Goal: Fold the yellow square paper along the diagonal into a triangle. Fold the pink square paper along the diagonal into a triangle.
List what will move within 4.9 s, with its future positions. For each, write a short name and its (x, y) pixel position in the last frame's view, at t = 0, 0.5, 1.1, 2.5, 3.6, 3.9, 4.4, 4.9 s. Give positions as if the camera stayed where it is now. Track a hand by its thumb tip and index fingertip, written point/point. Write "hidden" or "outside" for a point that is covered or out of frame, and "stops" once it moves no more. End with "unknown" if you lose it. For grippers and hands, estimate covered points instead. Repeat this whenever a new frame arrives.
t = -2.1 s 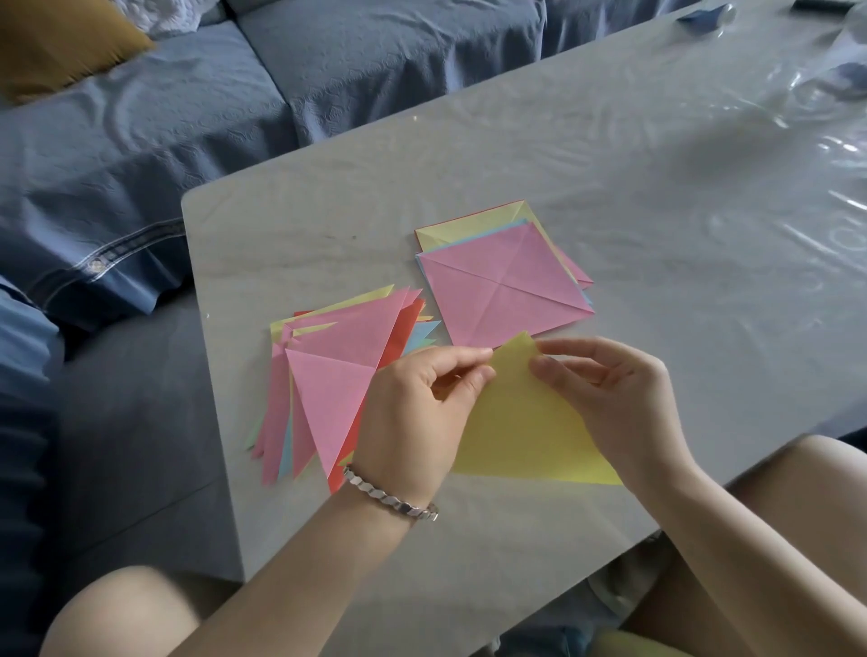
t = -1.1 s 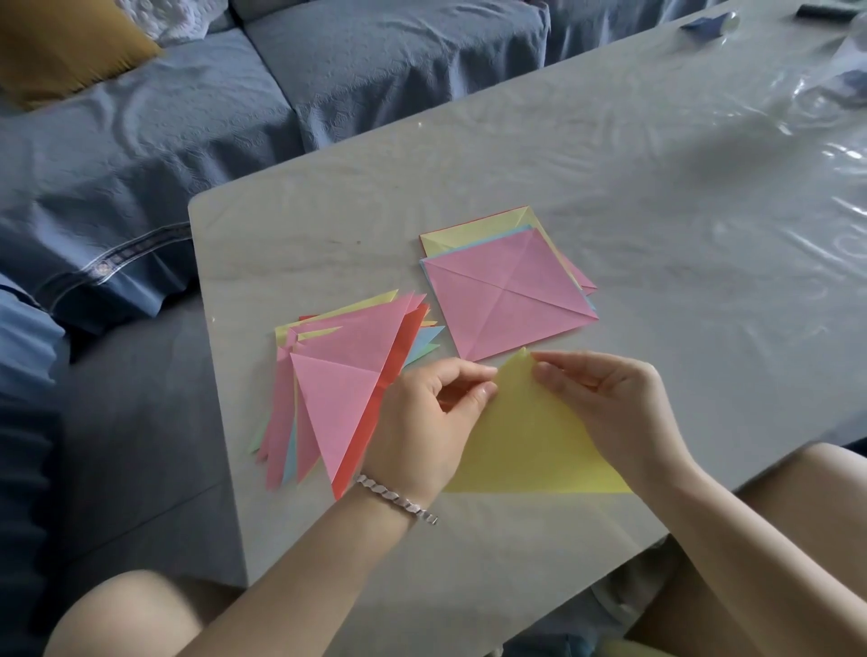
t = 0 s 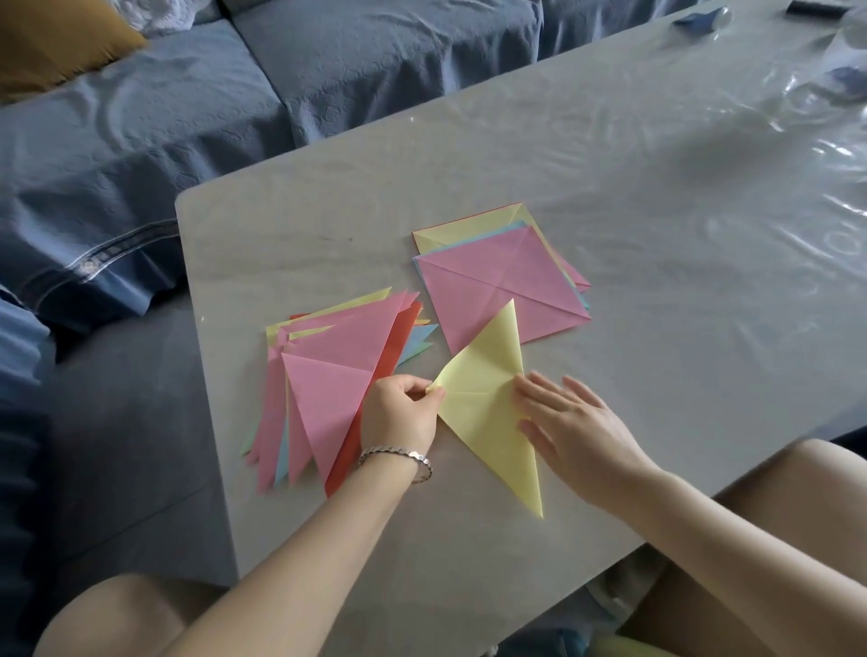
yellow square paper: (490, 396) (491, 402) (492, 399) (345, 370) stops
pink square paper: (499, 284) (499, 284) (499, 284) (503, 290) (491, 420) (498, 410) (512, 424) (515, 431)
left hand: (440, 385)/(441, 388) (439, 384)/(441, 389) (439, 384)/(440, 390) (469, 326)/(440, 308) (456, 384)/(440, 355) (455, 367)/(456, 367) (464, 385)/(480, 396) (492, 383)/(493, 350)
right hand: (518, 412)/(516, 402) (508, 325)/(503, 294) (509, 486)/(534, 425) (572, 310)/(590, 294) (525, 508)/(517, 503) (526, 483)/(516, 478) (522, 371)/(527, 373) (510, 376)/(524, 374)

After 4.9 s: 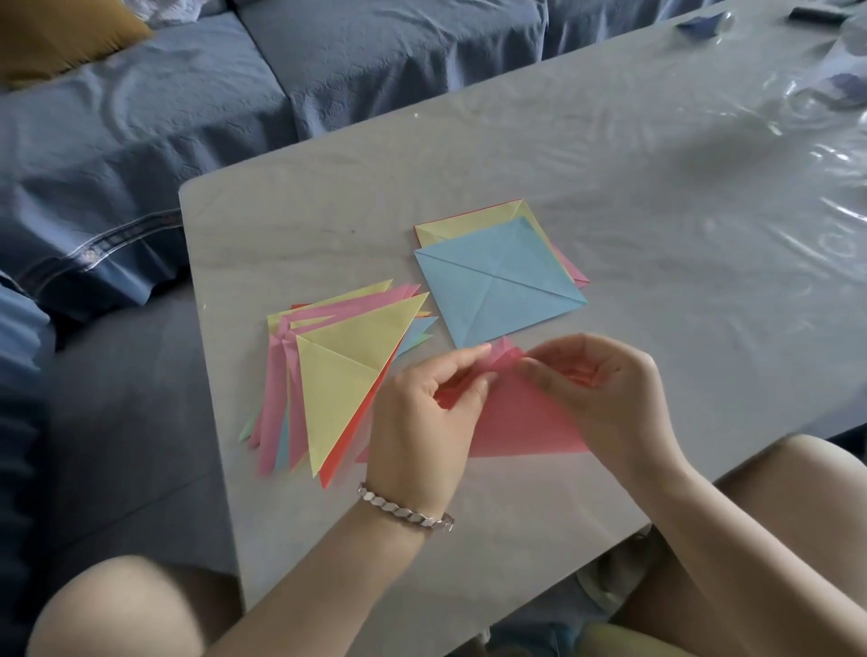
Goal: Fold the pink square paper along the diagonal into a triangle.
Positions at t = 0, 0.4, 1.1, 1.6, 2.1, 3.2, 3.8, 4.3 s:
pink square paper: (512, 413) (522, 429) (527, 421) (526, 426) (501, 374) (479, 393) (481, 397) (381, 355)
left hand: (490, 370)/(493, 338) (494, 376)/(504, 358) (497, 378)/(513, 356) (499, 386)/(518, 367) (455, 353)/(450, 356) (432, 366)/(430, 372) (432, 367)/(430, 371) (334, 313)/(337, 317)
right hand: (508, 364)/(523, 361) (513, 371)/(522, 369) (530, 374)/(523, 363) (516, 372)/(514, 380) (511, 375)/(491, 364) (510, 356)/(530, 307) (477, 498)/(519, 369) (496, 388)/(510, 327)

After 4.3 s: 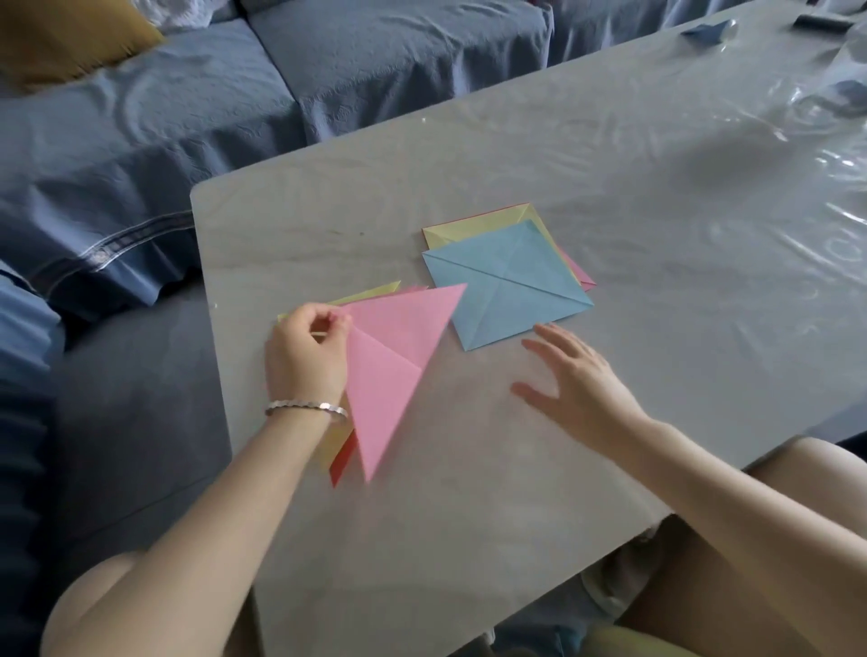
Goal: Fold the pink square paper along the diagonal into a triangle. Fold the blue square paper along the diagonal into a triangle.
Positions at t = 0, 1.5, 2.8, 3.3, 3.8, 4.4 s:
pink square paper: (394, 352) (348, 355) stops
blue square paper: (500, 278) (495, 360) (502, 421) (511, 426) (518, 428) (519, 436)
left hand: (345, 313)/(348, 317) (438, 386)/(429, 380) (483, 380)/(492, 374) (493, 387)/(508, 369) (497, 382)/(501, 356) (497, 389)/(503, 370)
right hand: (504, 388)/(518, 328) (562, 401)/(546, 389) (508, 400)/(524, 407) (512, 386)/(525, 383) (524, 384)/(529, 374) (527, 391)/(531, 385)

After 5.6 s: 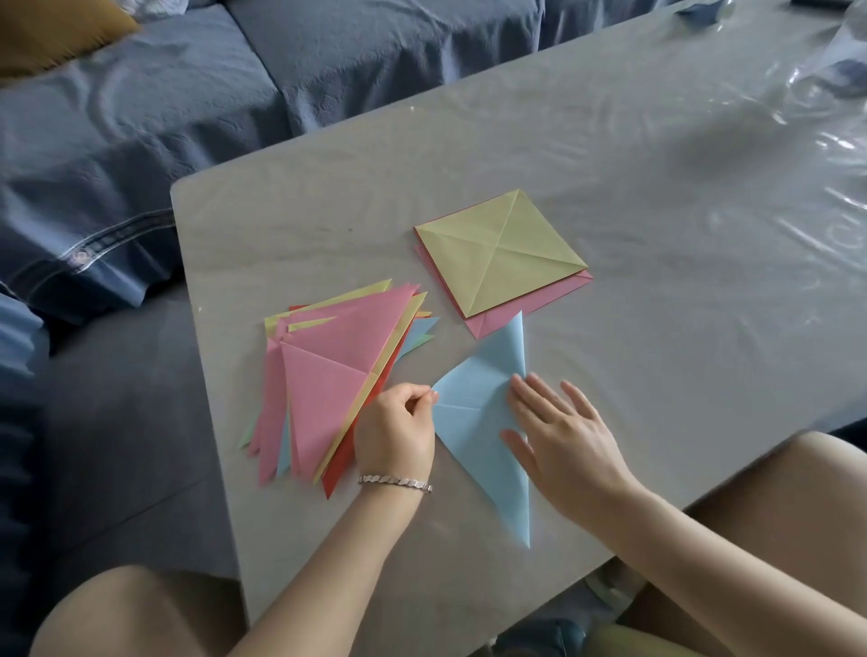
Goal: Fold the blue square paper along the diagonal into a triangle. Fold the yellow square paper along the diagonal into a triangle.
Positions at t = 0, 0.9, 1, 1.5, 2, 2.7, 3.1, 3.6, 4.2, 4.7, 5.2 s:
blue square paper: (486, 410) (490, 414) (489, 413) (434, 365) (359, 355) (345, 347) stops
yellow square paper: (497, 247) (497, 247) (497, 247) (497, 247) (497, 247) (494, 245) (496, 246) (505, 286) (522, 343) (523, 345) (497, 383)
red square paper: hidden hidden hidden hidden hidden hidden hidden hidden (511, 263) (521, 283) (521, 283)
left hand: (425, 387)/(428, 389) (424, 387)/(425, 389) (422, 387)/(425, 390) (365, 325)/(375, 324) (319, 334)/(318, 309) (383, 350)/(393, 342) (399, 359)/(411, 354) (419, 373)/(429, 366) (466, 344)/(439, 327) (482, 347)/(461, 343) (446, 348)/(422, 341)
right hand: (506, 407)/(518, 409) (509, 509)/(517, 371) (509, 530)/(521, 381) (529, 396)/(528, 358) (451, 318)/(476, 288) (476, 301)/(463, 301) (469, 319)/(472, 255) (491, 376)/(507, 341) (504, 452)/(509, 409) (505, 458)/(507, 399) (529, 434)/(512, 428)

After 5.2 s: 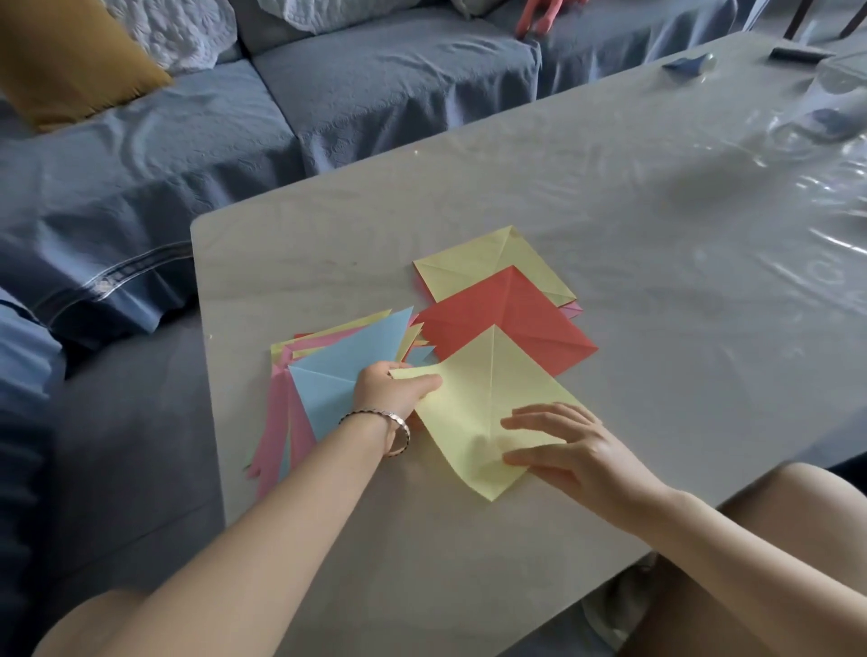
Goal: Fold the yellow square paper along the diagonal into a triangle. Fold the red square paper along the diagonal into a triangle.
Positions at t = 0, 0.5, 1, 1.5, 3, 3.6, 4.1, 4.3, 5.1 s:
yellow square paper: (488, 409) (483, 385) (495, 413) (498, 430) (489, 414) (489, 415) (488, 416) (486, 415) (473, 402)
left hand: (440, 375)/(418, 368) (415, 403)/(416, 393) (450, 392)/(449, 370) (477, 395)/(471, 358) (449, 389)/(447, 399) (443, 391)/(441, 399) (441, 389)/(438, 398) (443, 391)/(438, 399) (421, 374)/(420, 381)
right hand: (517, 459)/(502, 454) (533, 415)/(531, 425) (521, 402)/(532, 404) (505, 387)/(515, 365) (497, 470)/(487, 465) (525, 383)/(527, 376) (517, 372)/(533, 325) (504, 425)/(532, 345) (513, 409)/(536, 352)

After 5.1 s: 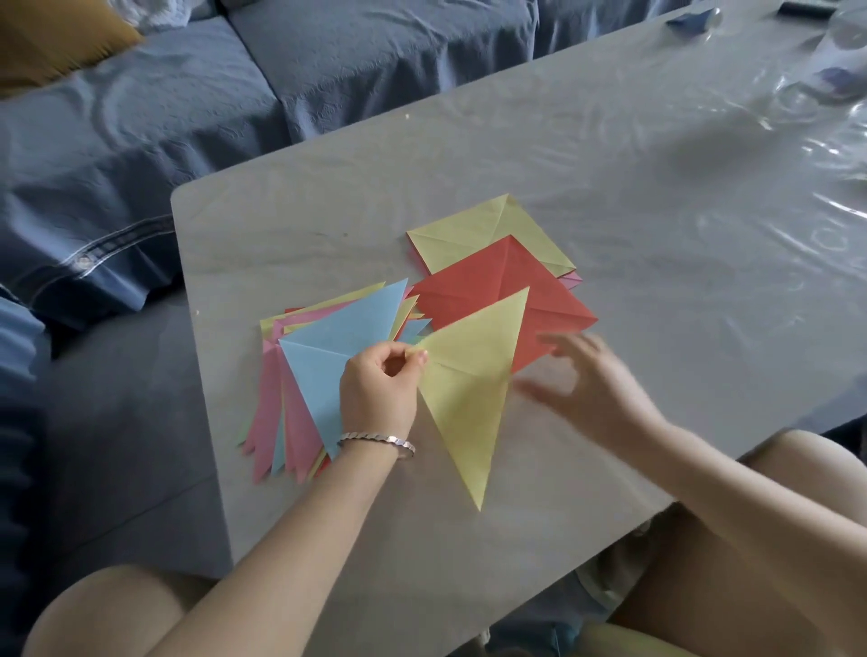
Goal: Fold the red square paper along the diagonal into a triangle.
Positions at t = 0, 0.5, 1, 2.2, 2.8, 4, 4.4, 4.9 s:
yellow square paper: (473, 374) (347, 360) (341, 356) stops
red square paper: (501, 284) (500, 305) (525, 354) (502, 398) (508, 424) (506, 407) stops
left hand: (418, 347)/(417, 354) (311, 337)/(296, 311) (484, 362)/(427, 345) (470, 383)/(495, 365) (465, 385)/(496, 383) (474, 365)/(470, 347) (477, 358)/(475, 344) (472, 363)/(475, 348)
right hand: (513, 382)/(536, 323) (559, 325)/(568, 324) (601, 369)/(604, 332) (556, 405)/(548, 393) (498, 377)/(513, 374) (515, 359)/(509, 341) stops

